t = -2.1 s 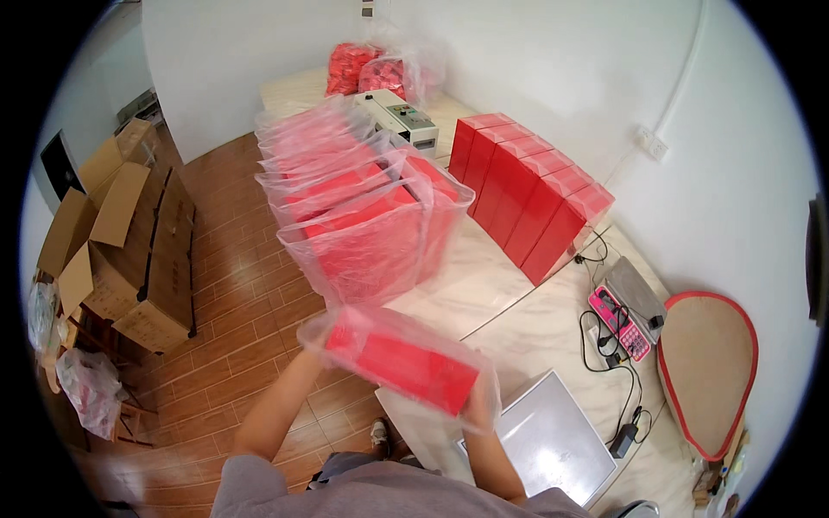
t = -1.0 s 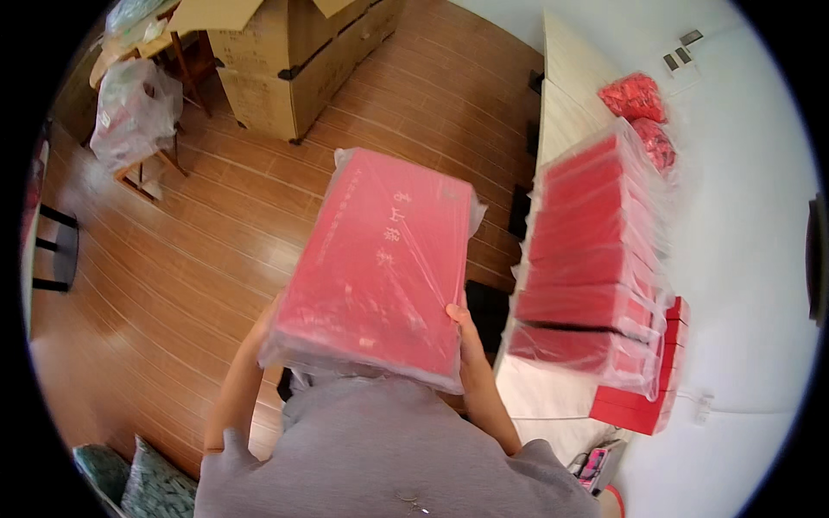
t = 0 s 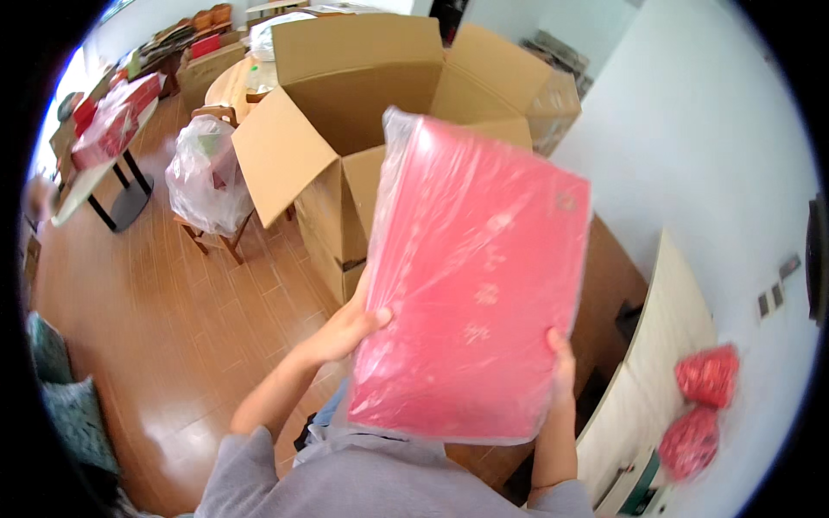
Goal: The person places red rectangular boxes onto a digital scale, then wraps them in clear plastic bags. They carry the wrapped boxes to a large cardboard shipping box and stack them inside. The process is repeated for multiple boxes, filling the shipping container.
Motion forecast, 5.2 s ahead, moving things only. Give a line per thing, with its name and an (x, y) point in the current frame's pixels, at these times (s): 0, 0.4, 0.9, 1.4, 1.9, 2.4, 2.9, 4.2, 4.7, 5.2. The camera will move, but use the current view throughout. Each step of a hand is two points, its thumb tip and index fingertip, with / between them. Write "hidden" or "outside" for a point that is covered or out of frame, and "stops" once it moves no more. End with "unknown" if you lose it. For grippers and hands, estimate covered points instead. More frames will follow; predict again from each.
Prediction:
red box in clear plastic bag: (473, 282) (473, 44) (374, 111) (355, 144) (359, 141) (351, 135) stops
red box in clear plastic bag: outside outside outside outside outside outside outside (602, 509) outside (427, 67)
left hand: (392, 312)/(381, 258) (442, 133)/(438, 126) (399, 176)/(378, 183) (448, 159)/(428, 157) (434, 173)/(406, 161) (501, 351)/(487, 355) (565, 483)/(563, 493) (579, 477)/(572, 494) (570, 452)/(546, 458) (436, 146)/(435, 128)
right hand: (548, 332)/(533, 318) (546, 48)/(552, 35) (389, 113)/(367, 96) (369, 143)/(352, 130) (378, 137)/(369, 119) (318, 189)/(306, 187) outside (612, 443)/(616, 445) (561, 385)/(540, 395) (464, 180)/(431, 152)

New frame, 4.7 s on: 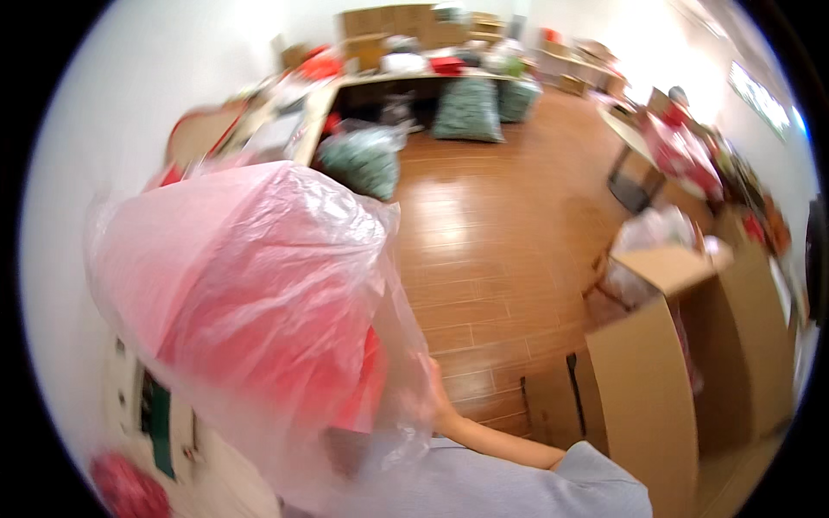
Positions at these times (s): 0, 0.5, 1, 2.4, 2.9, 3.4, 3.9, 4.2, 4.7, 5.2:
red box in clear plastic bag: (266, 304) (694, 278) (753, 361) (673, 456) (666, 442) (661, 436) stops
left hand: (298, 396)/(316, 376) (664, 329)/(682, 343) (724, 339)/(724, 322) (674, 405)/(670, 407) (653, 392)/(649, 395) (689, 343)/(683, 347) (596, 355)/(601, 355) (429, 403)/(437, 401) (302, 430)/(304, 424) (219, 383)/(219, 382)
right hand: (396, 394)/(410, 357) (636, 359)/(660, 337) (768, 364)/(793, 347) (703, 422)/(721, 401) (686, 419)/(702, 399) (677, 416)/(697, 404) (700, 330)/(707, 316) (536, 296)/(531, 276) (267, 321)/(261, 287) (224, 321)/(227, 281)

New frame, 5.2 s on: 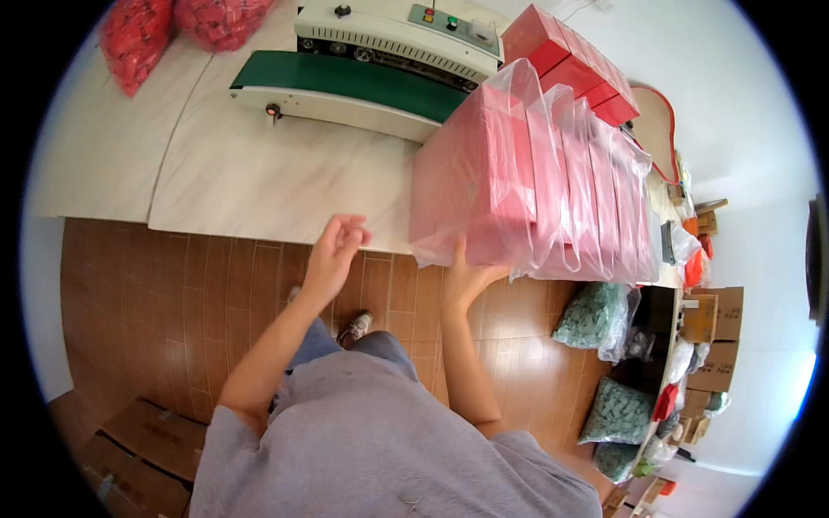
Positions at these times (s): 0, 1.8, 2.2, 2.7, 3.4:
red box in clear plastic bag: (469, 181) outside hidden outside outside
left hand: (359, 230)/(362, 221) outside outside outside outside

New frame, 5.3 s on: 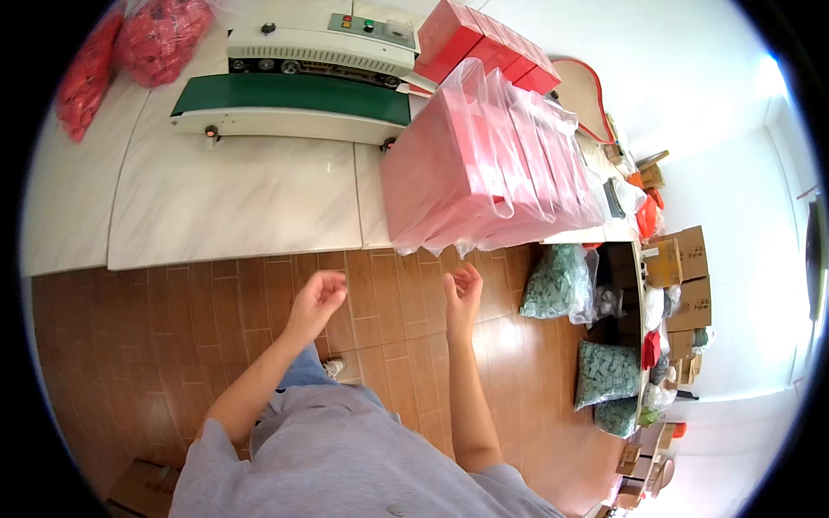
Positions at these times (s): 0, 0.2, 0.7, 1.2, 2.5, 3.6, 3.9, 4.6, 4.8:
red box in clear plastic bag: (434, 175) (439, 161) (455, 169) (421, 190) hidden outside outside outside outside
left hand: (344, 288)/(343, 274) (393, 173)/(387, 142) (406, 162)/(419, 136) (395, 143)/(408, 123) unknown
right hand: (446, 277)/(467, 265) (442, 234)/(488, 222) (429, 238)/(473, 246) (406, 280)/(434, 280) unknown

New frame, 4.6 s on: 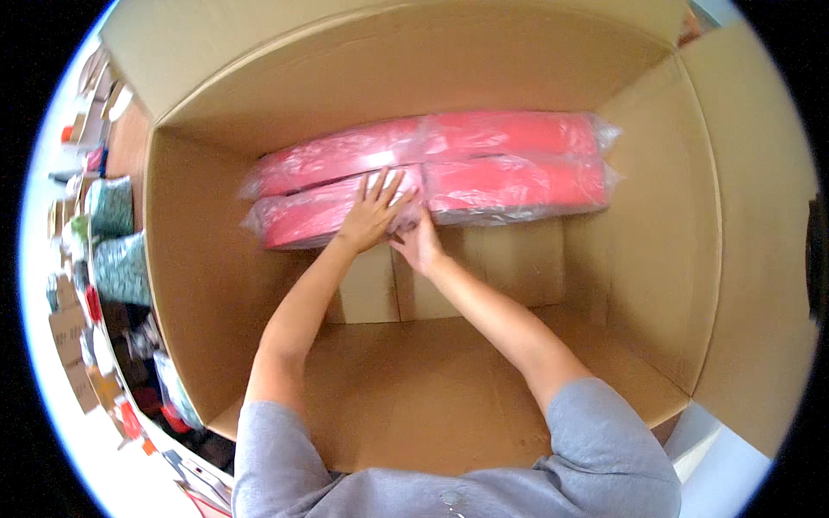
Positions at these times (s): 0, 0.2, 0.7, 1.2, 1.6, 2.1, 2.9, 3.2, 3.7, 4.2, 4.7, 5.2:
left hand: (391, 220)/(416, 186) (391, 229)/(397, 183) (357, 236)/(360, 239) (386, 261)/(375, 259) (260, 463)/(254, 452) outside outside outside outside outside outside (159, 438)/(133, 388)
right hand: (421, 201)/(401, 204) (413, 237)/(414, 239) (406, 270)/(401, 275) (389, 265)/(392, 264) (317, 432)/(300, 416) outside outside outside outside outside unknown

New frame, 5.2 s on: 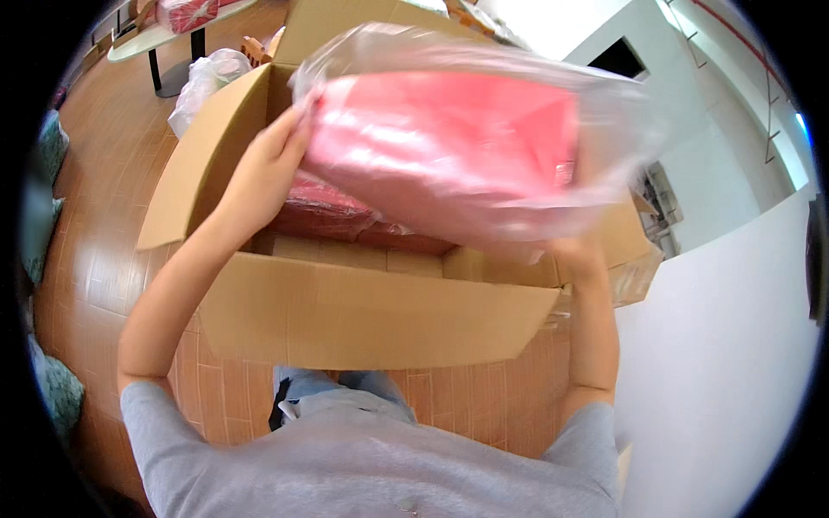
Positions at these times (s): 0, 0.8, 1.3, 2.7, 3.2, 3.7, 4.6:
red box in clear plastic bag: (447, 149) (419, 253) (420, 240) hidden hidden hidden hidden
left hand: (308, 124)/(318, 99) (360, 269)/(368, 251) (354, 243)/(348, 251) outside unknown
right hand: (503, 229)/(549, 126) (387, 256)/(383, 216) (391, 255)/(384, 224) unknown

